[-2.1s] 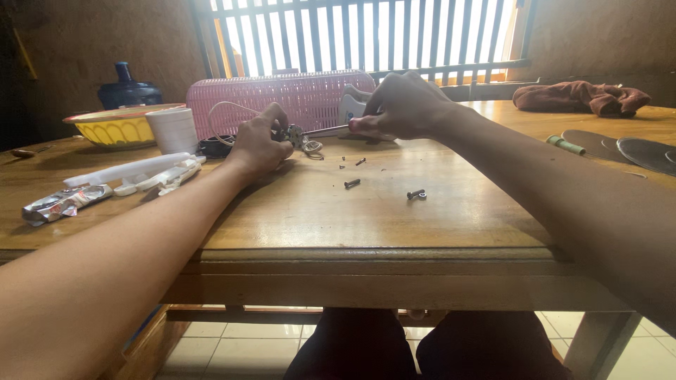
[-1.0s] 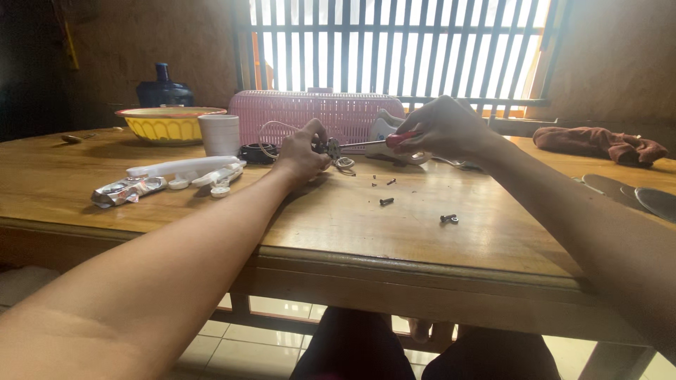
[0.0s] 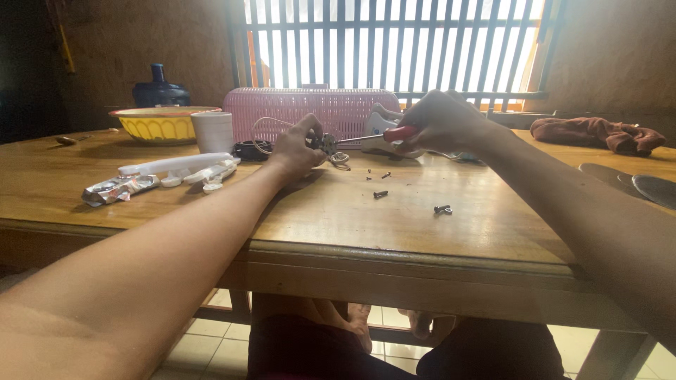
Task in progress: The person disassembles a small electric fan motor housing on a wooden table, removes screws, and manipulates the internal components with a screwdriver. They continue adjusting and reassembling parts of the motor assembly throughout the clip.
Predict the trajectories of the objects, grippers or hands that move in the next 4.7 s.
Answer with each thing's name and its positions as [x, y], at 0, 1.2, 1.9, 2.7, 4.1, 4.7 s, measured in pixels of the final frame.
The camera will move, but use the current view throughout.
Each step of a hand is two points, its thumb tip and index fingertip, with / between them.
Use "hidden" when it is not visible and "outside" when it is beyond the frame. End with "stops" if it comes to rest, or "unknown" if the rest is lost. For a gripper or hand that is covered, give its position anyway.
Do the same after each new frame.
red-handled screwdriver: [388, 135] [422, 147] hidden hidden hidden [419, 163]
small metal motor assembly with white wires: [323, 142] [329, 146] [346, 150] [353, 147] [359, 135] [347, 119]
left hand: [326, 153]/[320, 139] [325, 156]/[326, 140] [342, 159]/[343, 145] [351, 155]/[352, 141] [355, 137]/[361, 125] [349, 113]/[341, 121]
right hand: [393, 151]/[397, 144] [414, 158]/[436, 158] [391, 171]/[390, 171] [370, 143]/[380, 144] [378, 113]/[374, 116] [383, 106]/[381, 105]

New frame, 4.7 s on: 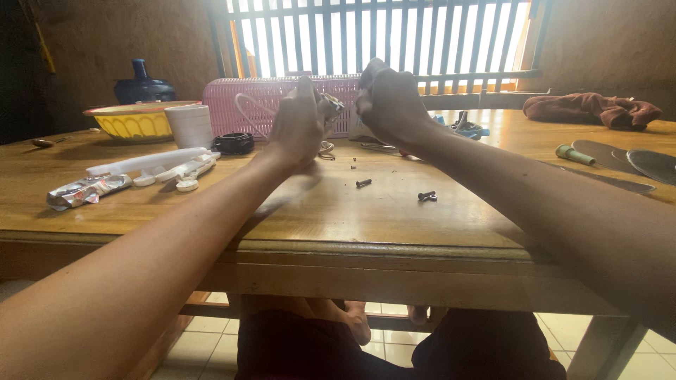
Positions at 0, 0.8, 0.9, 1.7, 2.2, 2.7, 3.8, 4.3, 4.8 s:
left hand: [330, 101]/[322, 110] [322, 94]/[323, 101] [322, 94]/[325, 100] [322, 96]/[329, 101] [324, 94]/[328, 99] [321, 97]/[328, 100] [331, 103]/[333, 96] [335, 107]/[338, 104] [326, 109]/[337, 106]
right hand: [365, 93]/[363, 91] [367, 80]/[355, 84] [365, 81]/[352, 80] [352, 74]/[352, 74] [346, 77]/[347, 80] [351, 83]/[351, 90] [358, 82]/[358, 84] [355, 82]/[353, 88] [352, 91]/[352, 93]

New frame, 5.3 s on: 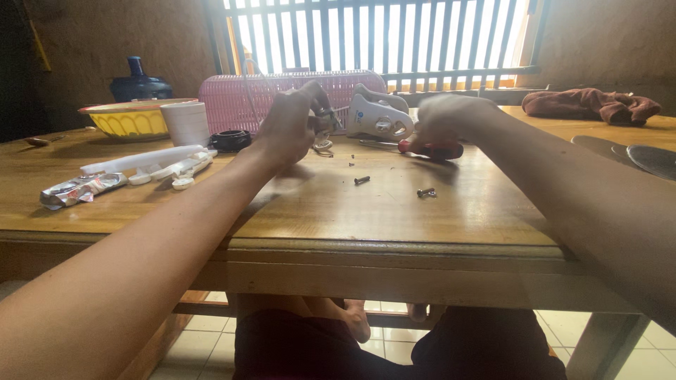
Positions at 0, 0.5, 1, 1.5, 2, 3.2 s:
red-handled screwdriver: [405, 146] [384, 122] [386, 123] [386, 122] [386, 121] [385, 113]
small metal motor assembly with white wires: [324, 120] [308, 128] stops
left hand: [317, 120]/[329, 110] [299, 124]/[311, 116] [299, 125]/[309, 117] [295, 124]/[309, 118] stops
right hand: [405, 148]/[429, 137] [390, 124]/[417, 134] [402, 116]/[417, 130] [405, 113]/[417, 126] [399, 113]/[406, 132] [390, 114]/[400, 109]

